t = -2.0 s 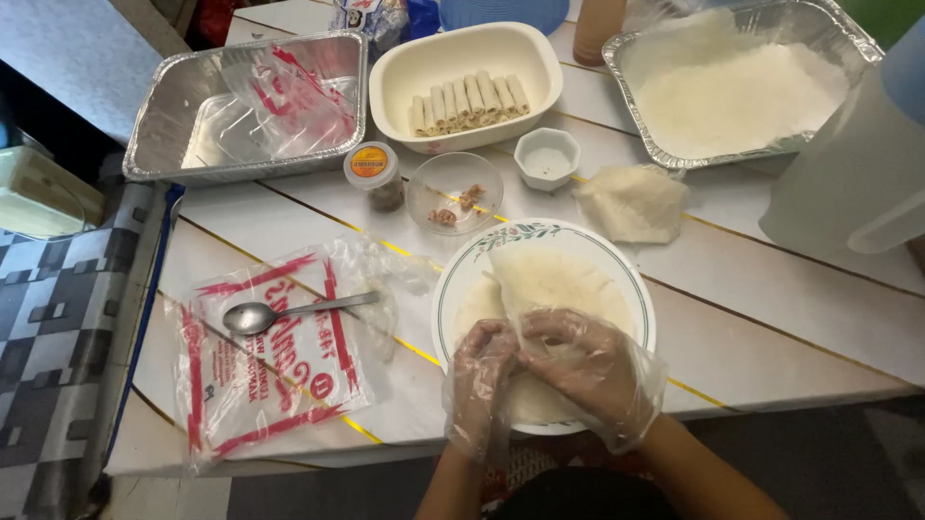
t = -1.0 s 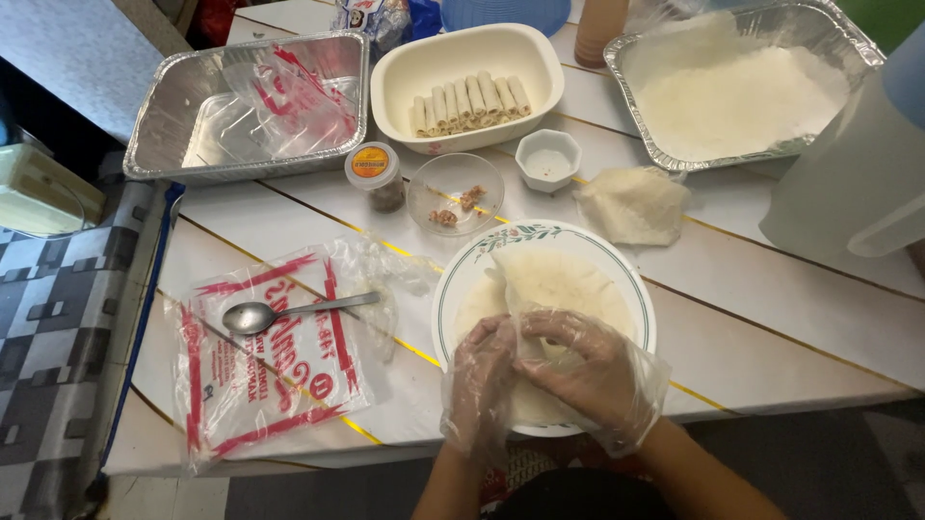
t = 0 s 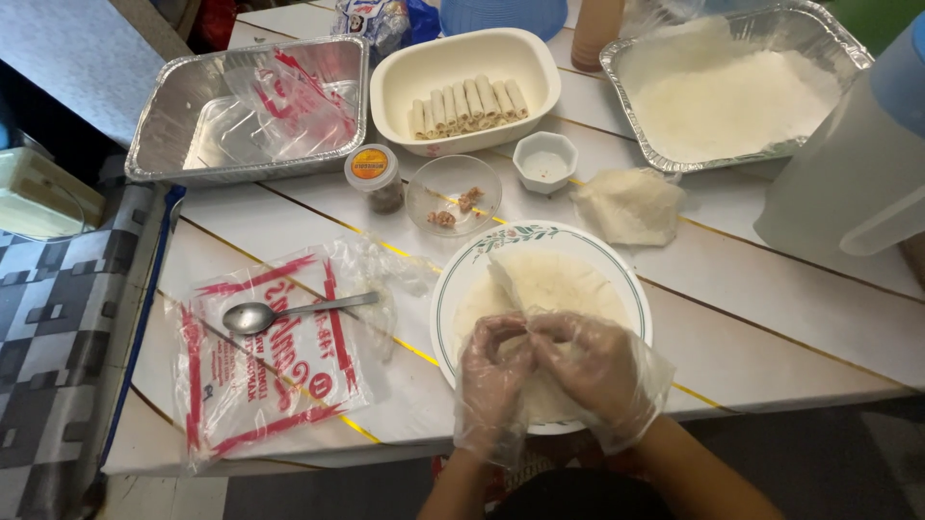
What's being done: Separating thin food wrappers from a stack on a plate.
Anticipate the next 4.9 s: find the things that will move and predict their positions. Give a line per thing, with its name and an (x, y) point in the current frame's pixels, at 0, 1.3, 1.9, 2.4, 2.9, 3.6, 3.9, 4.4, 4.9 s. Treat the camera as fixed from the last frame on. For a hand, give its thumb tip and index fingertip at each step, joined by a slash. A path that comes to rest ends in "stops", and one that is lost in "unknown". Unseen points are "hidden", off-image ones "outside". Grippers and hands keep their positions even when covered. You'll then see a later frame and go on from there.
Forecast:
thin round food wrapper: (532, 306) (526, 313) (527, 315) (531, 321) (531, 320) (536, 326) (535, 323) (541, 320) (543, 324)
left hand: (542, 341)/(527, 324) (527, 346)/(526, 350) (543, 356)/(536, 357) (523, 355)/(514, 347) (525, 332)/(524, 339) (514, 337)/(512, 344) (528, 328)/(510, 321) (515, 317)/(515, 323) (480, 322)/(480, 331)
right hand: (533, 336)/(531, 323) (531, 344)/(524, 343) (536, 347)/(528, 340) (546, 336)/(541, 335) (550, 340)/(545, 335) (552, 318)/(548, 327) (545, 325)/(544, 335) (551, 303)/(550, 314) (580, 302)/(576, 303)

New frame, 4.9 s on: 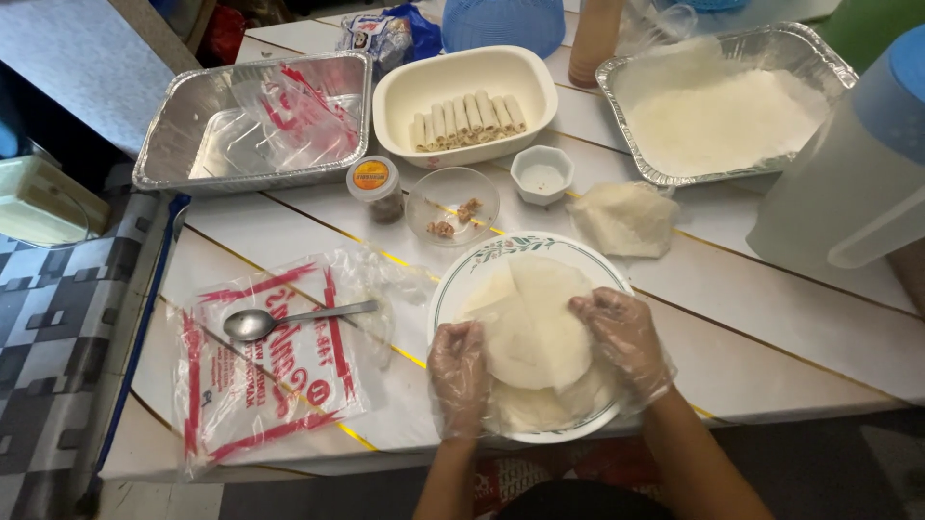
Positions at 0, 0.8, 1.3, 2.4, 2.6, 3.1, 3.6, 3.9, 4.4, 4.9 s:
thin round food wrapper: (538, 329) (536, 331) (571, 326) (627, 293) (636, 291) (641, 294) (629, 300) (707, 228) (589, 305) (567, 321)
left hand: (476, 327)/(475, 336) (487, 306)/(477, 313) (468, 310)/(463, 317) (467, 314)/(469, 319) (466, 315)/(468, 319) (470, 311)/(464, 319) (587, 349)/(561, 296) (577, 350)/(555, 295) (517, 298)/(507, 276) (510, 304)/(489, 290)
right hand: (574, 308)/(570, 310) (547, 293)/(555, 307) (583, 271)/(586, 284) (640, 233)/(643, 236) (650, 228)/(655, 230) (664, 227)/(670, 234) (645, 242)/(653, 249) (741, 169)/(743, 178) (648, 222)/(654, 233) (583, 284)/(591, 277)

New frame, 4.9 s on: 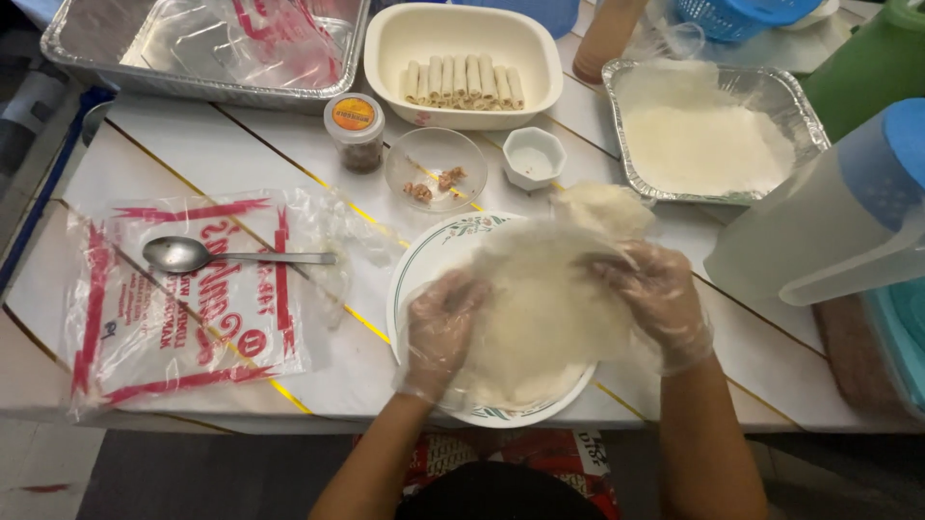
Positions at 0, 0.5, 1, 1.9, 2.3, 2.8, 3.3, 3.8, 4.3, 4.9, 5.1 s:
thin round food wrapper: (546, 306) (508, 309) (513, 310) (522, 306) (515, 313) (518, 311) (521, 340) (517, 348) (524, 361) (525, 365) (530, 369)
left hand: (494, 279)/(471, 261) (422, 312)/(474, 305) (438, 348)/(466, 330) (504, 365)/(502, 362) (482, 356)/(485, 350) (510, 368)/(515, 370) (495, 359)/(500, 382) (500, 337)/(493, 358) (473, 338)/(492, 339) (502, 314)/(499, 301) (507, 322)/(512, 324)
right hand: (570, 272)/(578, 267) (530, 380)/(510, 357) (501, 374)/(495, 357) (511, 361)/(515, 342) (529, 348)/(521, 342) (525, 348)/(519, 347) (555, 320)/(550, 324) (527, 346)/(528, 324) (565, 340)/(567, 319) (550, 340)/(538, 342) (552, 337)/(540, 339)

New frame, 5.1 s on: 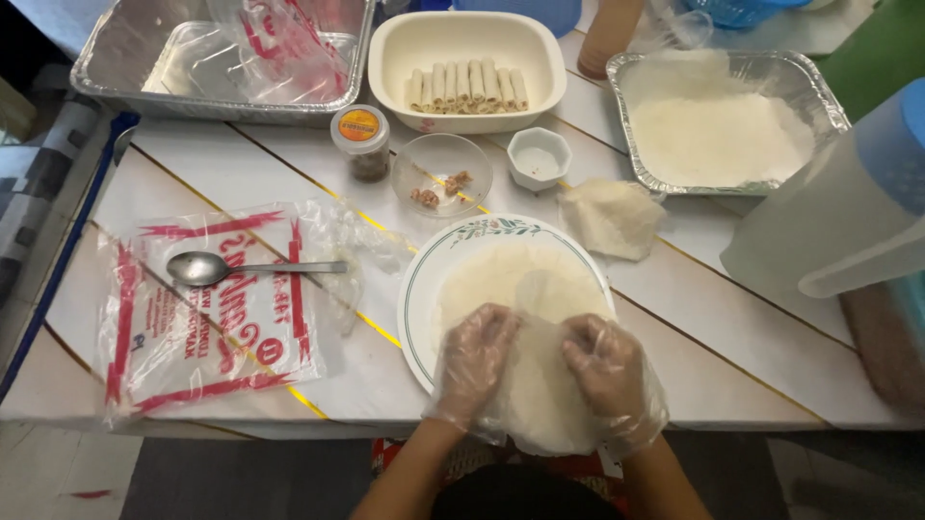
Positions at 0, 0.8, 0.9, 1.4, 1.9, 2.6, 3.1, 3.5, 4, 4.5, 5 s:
left hand: (516, 322)/(521, 324) (500, 331)/(509, 339) (506, 323)/(509, 335) (515, 311)/(520, 319) (521, 338)/(524, 335) (495, 327)/(506, 330) (500, 303)/(500, 331) (519, 346)/(523, 334) (492, 326)/(502, 320) (514, 336)/(507, 345) (520, 356)/(527, 338)
right hand: (561, 336)/(550, 339) (581, 307)/(577, 319) (575, 313)/(568, 323) (579, 321)/(569, 322) (542, 355)/(527, 348) (577, 314)/(576, 309) (551, 326)/(547, 320) (531, 332)/(536, 315) (563, 312)/(557, 308) (533, 315)/(537, 322) (535, 325)/(534, 316)

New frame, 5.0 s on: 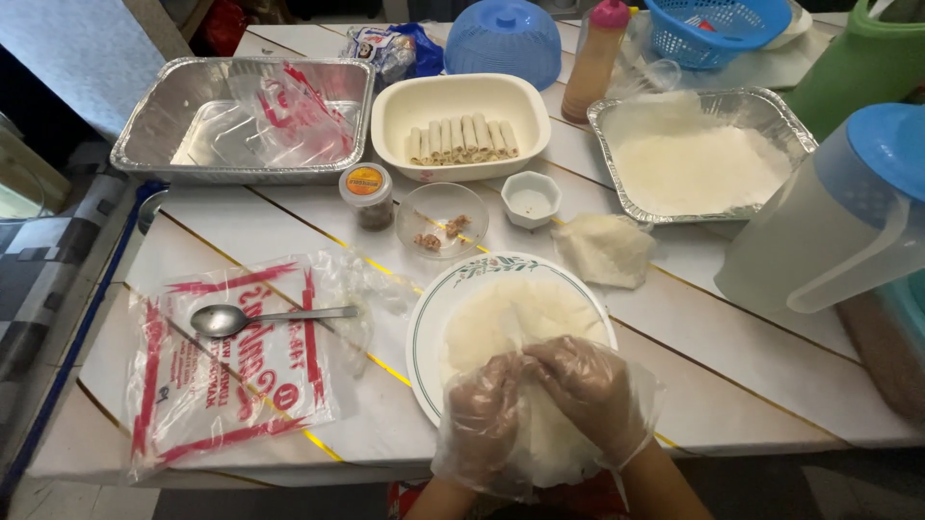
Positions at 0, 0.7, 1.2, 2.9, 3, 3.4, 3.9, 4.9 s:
thin round food wrapper: (546, 404) (544, 407) (539, 401) (519, 371) (526, 371) (532, 370) (533, 347) (524, 348)
left hand: (521, 390)/(526, 372) (507, 366)/(480, 363) (506, 379)/(504, 367) (454, 406)/(464, 423) (497, 371)/(509, 388) (485, 376)/(493, 385) (499, 376)/(498, 363) (494, 358)/(501, 373)
right hand: (530, 358)/(528, 350) (532, 360)/(534, 351) (529, 367)/(536, 350) (532, 356)/(529, 354) (539, 353)/(535, 347) (563, 337)/(558, 332) (582, 306)/(568, 308) (566, 336)/(550, 334)

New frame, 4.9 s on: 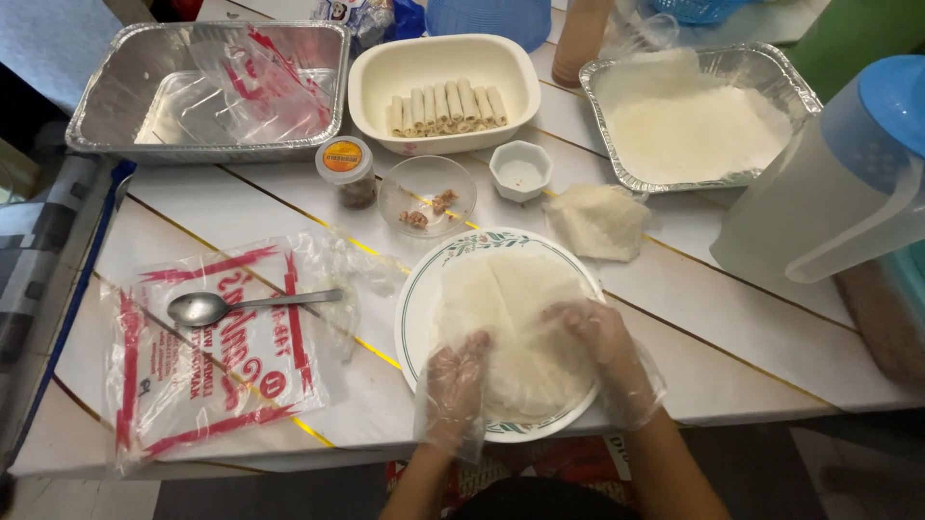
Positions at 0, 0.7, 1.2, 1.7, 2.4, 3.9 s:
thin round food wrapper: (517, 326) (529, 327) (531, 332) (522, 330) (565, 331) (542, 361)
left hand: (486, 337)/(494, 351) (458, 363)/(468, 344) (434, 337)/(440, 330) (436, 361)/(456, 331) (380, 336)/(425, 329) (482, 352)/(485, 317)
right hand: (561, 313)/(544, 311) (580, 293)/(578, 297) (597, 288)/(587, 288) (581, 294)/(575, 290) (630, 271)/(625, 274) (556, 354)/(547, 332)

